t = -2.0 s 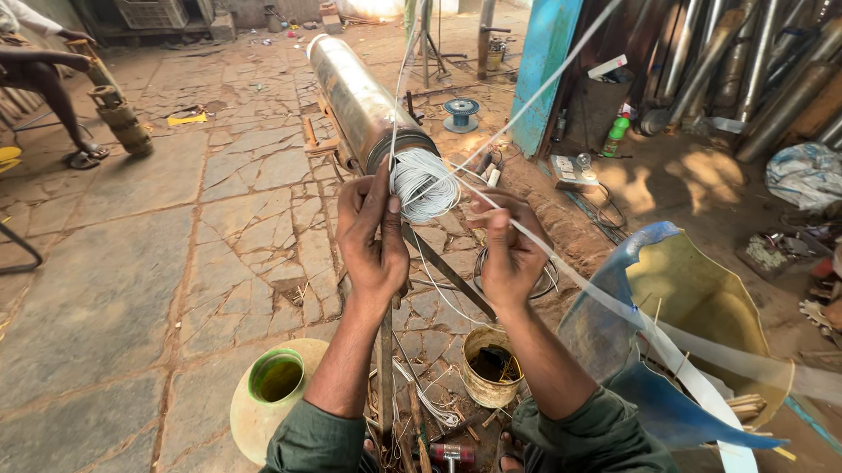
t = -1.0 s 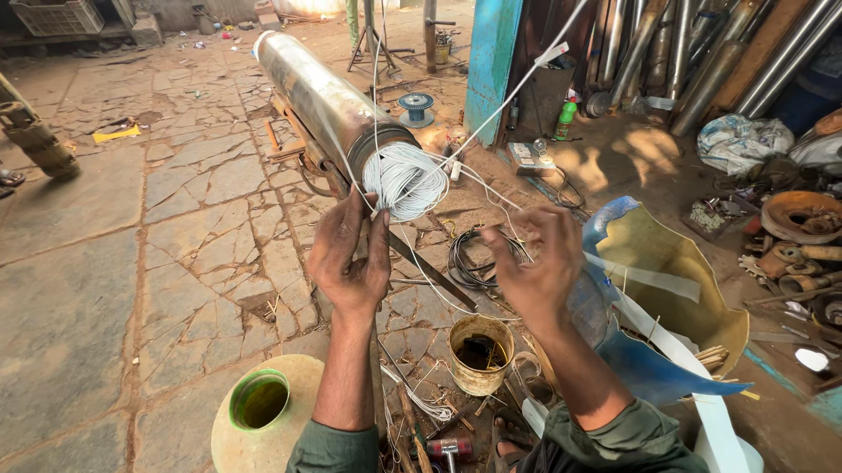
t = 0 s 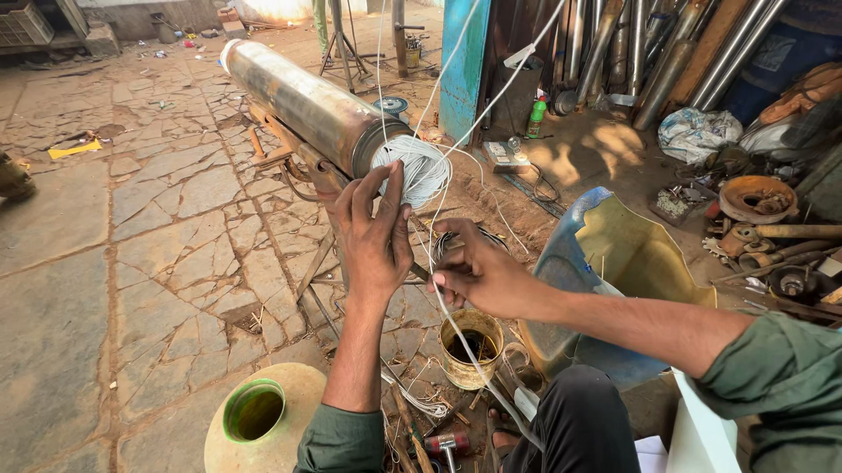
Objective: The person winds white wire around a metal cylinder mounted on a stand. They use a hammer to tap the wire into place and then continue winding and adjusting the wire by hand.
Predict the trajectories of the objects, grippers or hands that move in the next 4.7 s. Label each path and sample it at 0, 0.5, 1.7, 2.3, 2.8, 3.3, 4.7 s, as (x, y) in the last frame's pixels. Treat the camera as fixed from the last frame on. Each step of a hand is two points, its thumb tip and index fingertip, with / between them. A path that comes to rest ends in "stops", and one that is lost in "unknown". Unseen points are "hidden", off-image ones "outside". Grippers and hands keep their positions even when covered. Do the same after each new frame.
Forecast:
white winding wire ends: (432, 239) (440, 245) (406, 216) (371, 231) (382, 234) (377, 211) (397, 211)
left hand: (405, 210)/(401, 169) (387, 233)/(368, 207) (375, 223)/(345, 200) (347, 231)/(315, 213) (358, 229)/(334, 205) (354, 233)/(339, 205) (362, 223)/(353, 213)
right hand: (437, 278)/(434, 235) (447, 218)/(451, 225) (438, 196)/(439, 175) (407, 219)/(406, 196) (413, 225)/(413, 197) (384, 284)/(359, 273) (425, 177)/(406, 169)

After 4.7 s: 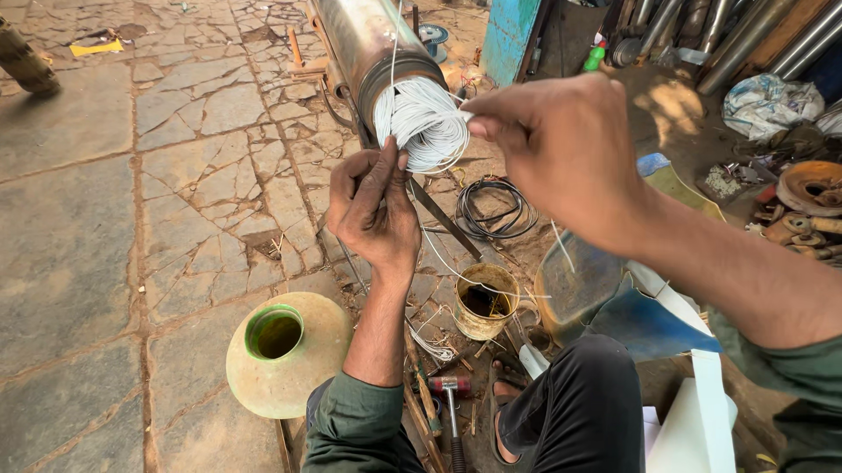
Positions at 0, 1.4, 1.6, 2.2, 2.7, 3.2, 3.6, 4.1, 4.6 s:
white winding wire ends: (441, 147) (458, 164) (466, 174) (463, 187) (484, 201) (493, 203) (462, 207) (439, 198) (423, 206)
left hand: (398, 156)/(391, 144) (399, 155)/(386, 142) (404, 158)/(390, 144) (473, 212)/(454, 195) (488, 220)/(491, 194) (497, 230)/(512, 216) (461, 233)/(458, 217) (432, 223)/(431, 212) (417, 218)/(414, 212)
right hand: (479, 110)/(459, 97) (461, 132)/(460, 107) (460, 133)/(456, 113) (456, 137)/(453, 105) (466, 124)/(454, 89) (461, 124)/(448, 97) (426, 152)/(410, 106) (420, 141)/(385, 133) (400, 180)/(375, 146)

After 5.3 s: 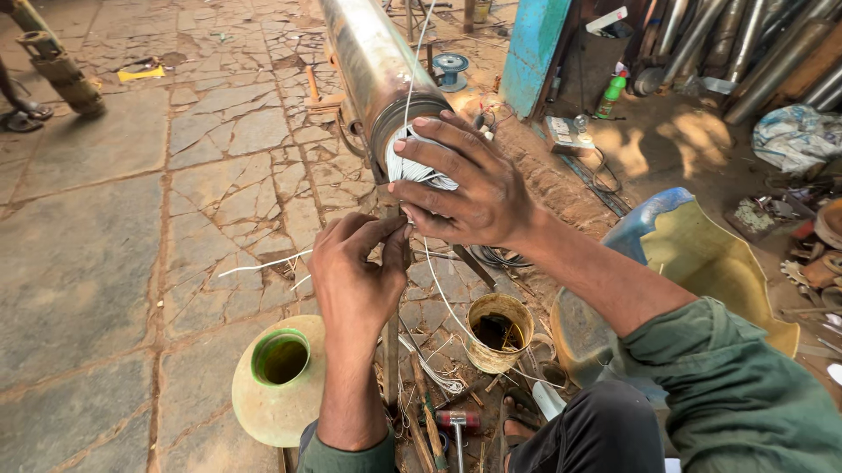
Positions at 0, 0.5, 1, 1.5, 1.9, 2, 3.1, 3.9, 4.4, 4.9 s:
white winding wire ends: (408, 226) (414, 217) (287, 212) (371, 220) (396, 193) (400, 184) (407, 195) (418, 195) (420, 226) (443, 231)
left hand: (401, 233)/(398, 219) (399, 232)/(398, 212) (386, 232)/(388, 211) (385, 215)/(372, 204) (388, 215)/(383, 184) (384, 220)/(383, 183) (396, 203)/(389, 189) (407, 202)/(398, 190) (400, 216)/(387, 212) (484, 375)/(473, 359)
right hand: (402, 209)/(389, 191) (423, 225)/(390, 185) (415, 226)/(396, 186) (415, 226)/(398, 187) (409, 222)/(397, 177) (406, 226)/(398, 176) (402, 227)/(405, 177) (441, 201)/(452, 150) (523, 222)/(531, 196) (627, 424)/(605, 403)

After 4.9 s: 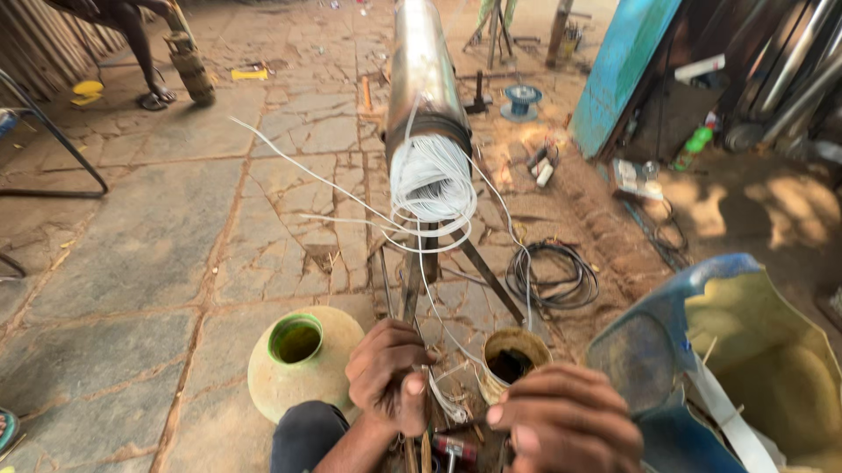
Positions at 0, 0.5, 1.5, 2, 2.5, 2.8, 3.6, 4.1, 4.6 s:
white winding wire ends: (410, 234) (410, 234) (410, 234) (410, 234) (401, 270) (443, 300) (401, 332) (391, 375) (400, 379)
left hand: (421, 369)/(421, 353) (404, 276)/(401, 269) (352, 97)/(361, 104) (350, 215)/(363, 192) (378, 291)/(383, 280) (417, 333)/(425, 320) (398, 291)/(355, 245) (425, 341)/(422, 321) (416, 352)/(414, 340)
right hand: (526, 443)/(514, 419) (479, 306)/(481, 304) (542, 272)/(530, 276) (478, 263)/(472, 245) (459, 277)/(447, 231) (478, 271)/(468, 244) (455, 393)/(439, 341) (426, 420)/(421, 382) (452, 427)/(456, 391)

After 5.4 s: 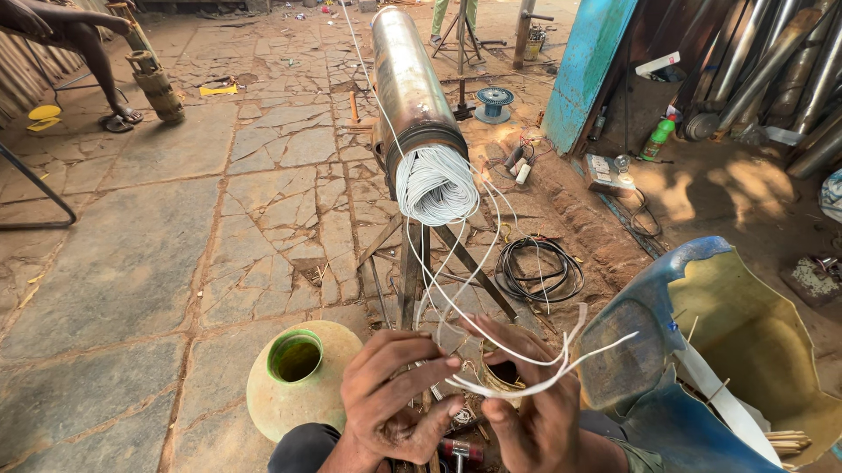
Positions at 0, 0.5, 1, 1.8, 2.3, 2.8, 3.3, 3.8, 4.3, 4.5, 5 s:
white winding wire ends: (493, 386) (484, 409) (540, 381) (529, 409) (511, 414) (520, 394) (474, 378) (483, 368) (475, 339) (473, 320) (460, 308)
left hand: (463, 398)/(454, 361) (458, 348)/(471, 325) (403, 345)/(404, 333) (389, 457)/(382, 379) outside (458, 382)/(473, 376) (445, 349)/(447, 335) (438, 339)/(438, 330) (423, 330)/(437, 317) (428, 325)/(442, 312) (446, 314)/(450, 304)
right hand: (490, 400)/(488, 322) outside/(513, 453) outside outside/(664, 421) outside/(582, 441) (566, 403)/(555, 384) (490, 332)/(489, 305) (484, 282)/(498, 252) (480, 253)/(483, 241) (488, 254)/(485, 240) (478, 270)/(481, 251)

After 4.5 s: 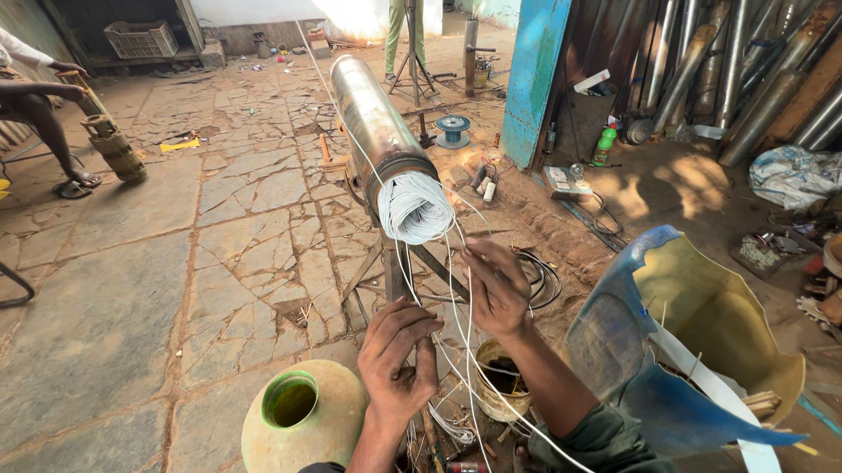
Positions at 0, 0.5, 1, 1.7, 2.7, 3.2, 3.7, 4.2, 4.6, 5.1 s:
white winding wire ends: (466, 328) (452, 319) (456, 309) (455, 297) (430, 318) (413, 322) (426, 327) (377, 287) (359, 274) (385, 259)
left hand: (424, 339)/(436, 324) (440, 326)/(442, 316) (451, 338)/(455, 317) (449, 332)/(447, 314) (427, 340)/(411, 330) (407, 344)/(397, 333) (434, 331)/(429, 307) (372, 291)/(376, 281) (348, 280)/(346, 275) (382, 266)/(373, 264)
right hand: (470, 267)/(466, 254) (463, 282)/(463, 264) (461, 286)/(464, 263) (480, 294)/(476, 282) (442, 327)/(440, 301) (443, 313)/(444, 287) (417, 326)/(439, 270) (413, 331)/(431, 270) (429, 263)/(427, 230) (421, 240)/(440, 211)

